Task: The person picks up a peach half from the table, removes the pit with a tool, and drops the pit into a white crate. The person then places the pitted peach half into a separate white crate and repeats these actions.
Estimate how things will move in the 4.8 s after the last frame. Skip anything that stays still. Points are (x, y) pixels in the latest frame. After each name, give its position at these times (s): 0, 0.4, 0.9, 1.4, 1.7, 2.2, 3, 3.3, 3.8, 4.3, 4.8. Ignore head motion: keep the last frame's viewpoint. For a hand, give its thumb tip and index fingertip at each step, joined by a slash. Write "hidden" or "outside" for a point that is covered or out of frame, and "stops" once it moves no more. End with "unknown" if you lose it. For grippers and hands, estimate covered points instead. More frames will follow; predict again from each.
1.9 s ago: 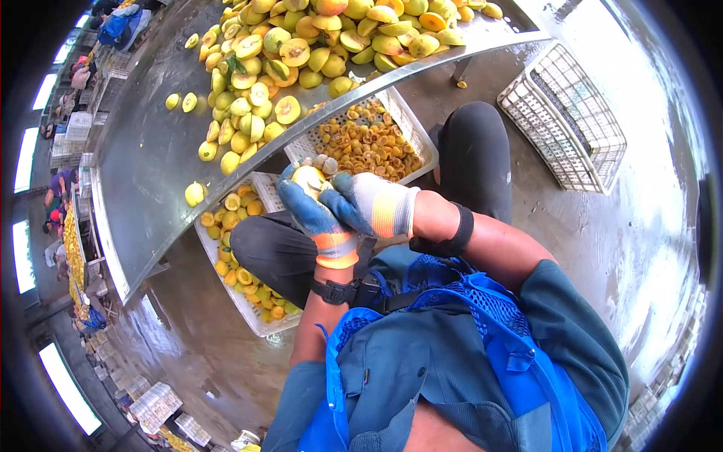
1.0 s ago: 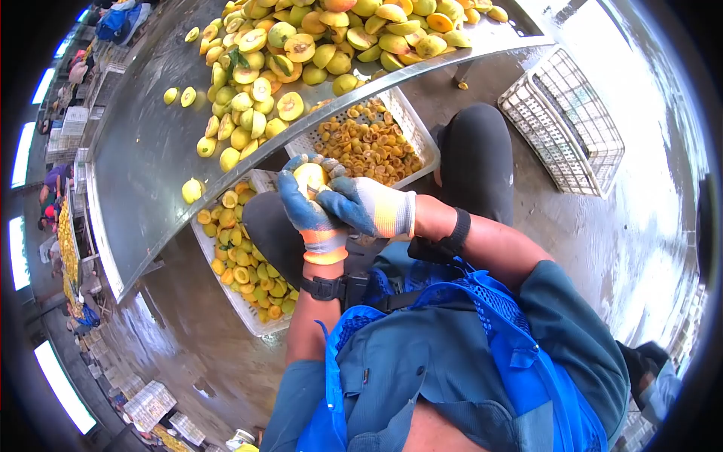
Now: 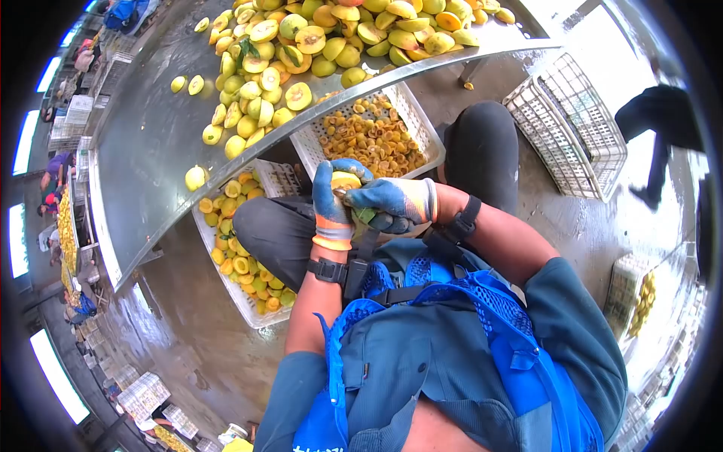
metal pitting tool: (346, 197) (348, 201) (354, 185) (372, 156) (371, 149) (375, 161) (352, 172) (347, 172) (352, 173) (350, 179) (354, 182)
yellow peach half: (298, 96) (298, 96) (298, 96) (305, 96) (274, 103) (320, 159) (336, 173) (334, 173) (336, 174) (335, 178) (341, 180)
left hand: (320, 162)/(352, 171) (316, 161)/(335, 169) (193, 214)/(181, 212) (318, 95)/(298, 90) (301, 93)/(285, 92) (322, 141)/(323, 141) (307, 161)/(331, 148) (310, 162)/(332, 154) (312, 163)/(332, 155) (310, 168)/(332, 160) (324, 165)/(346, 160)
right hand: (347, 194)/(362, 220) (351, 195)/(354, 220) (353, 196)/(367, 194) (368, 169)/(377, 162) (368, 164)/(378, 158) (372, 170)/(384, 165) (354, 182)/(364, 183) (350, 186)/(356, 185) (351, 186)/(355, 185) (350, 192)/(358, 189) (357, 193)/(361, 196)

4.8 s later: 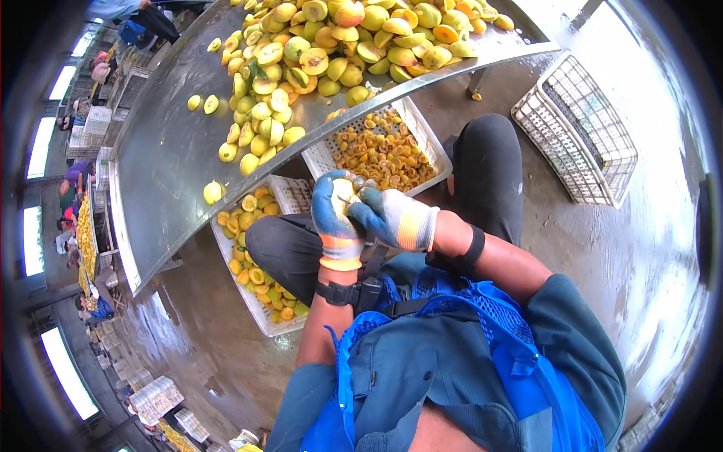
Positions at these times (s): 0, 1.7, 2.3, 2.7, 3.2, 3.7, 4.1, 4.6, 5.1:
metal pitting tool: (354, 199) (360, 198) (367, 186) (374, 178) (323, 163) (338, 183) (342, 191) (347, 199) (348, 202)
yellow peach half: (342, 197) (306, 206) hidden hidden hidden hidden hidden hidden hidden
yellow peach half: (279, 101) (279, 101) (279, 101) (278, 100) (301, 160) (324, 179) (331, 183) (344, 192) (345, 191)
left hand: (325, 184)/(346, 178) (294, 189)/(298, 186) (229, 186)/(217, 183) (282, 101)/(268, 92) (275, 154)/(295, 139) (297, 174)/(320, 162) (300, 175)/(327, 167) (311, 173)/(347, 178) (319, 166)/(351, 179)
right hand: (356, 210)/(362, 212) (364, 187)/(360, 205) (363, 195)/(373, 194) (367, 185)/(377, 185) (331, 174)/(340, 175) (339, 195)/(340, 177) (346, 200)/(350, 201) (352, 200)/(361, 225) (369, 201)/(338, 207)

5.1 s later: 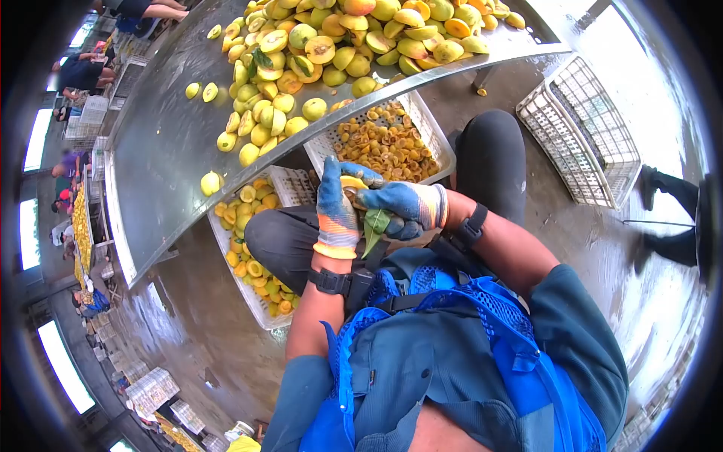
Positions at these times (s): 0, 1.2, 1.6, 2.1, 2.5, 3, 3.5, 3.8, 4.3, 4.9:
metal pitting tool: (357, 198) (379, 165) (355, 141) (348, 167) (346, 176) (345, 180) (343, 188) (364, 189) (376, 179) (361, 147)
yellow peach half: (314, 110) (313, 104) (301, 126) (329, 171) (332, 178) (334, 178) (340, 180) (358, 174) hidden hidden
left hand: (326, 159)/(359, 174) (321, 103)/(307, 96) (275, 129)/(296, 99) (302, 165)/(319, 147) (308, 167)/(324, 155) (313, 163)/(328, 160) (307, 163)/(340, 166) (330, 150)/(355, 159) (229, 182)/(217, 179) (292, 124)/(281, 120)
right hand: (379, 197)/(346, 204) (375, 172)/(384, 172) (356, 155)/(360, 157) (350, 180)/(362, 181) (348, 188)/(356, 189) (351, 195)/(342, 195) (349, 191)/(346, 205) (368, 174)/(347, 177) (377, 189)/(388, 183) (355, 159)/(361, 167)

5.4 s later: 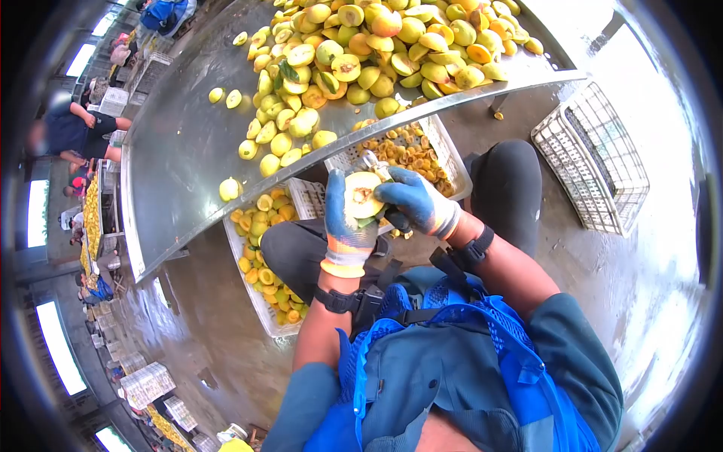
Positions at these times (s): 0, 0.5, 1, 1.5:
metal pitting tool: (380, 169) (376, 203) (372, 205) (371, 208)
left hand: (339, 178)/(360, 165) (330, 189)/(354, 178) (336, 195)/(350, 183) (339, 194)/(351, 186)
right hand: (379, 185)/(371, 185) (380, 214)/(389, 219) (372, 215)/(380, 221) (372, 218)/(379, 222)

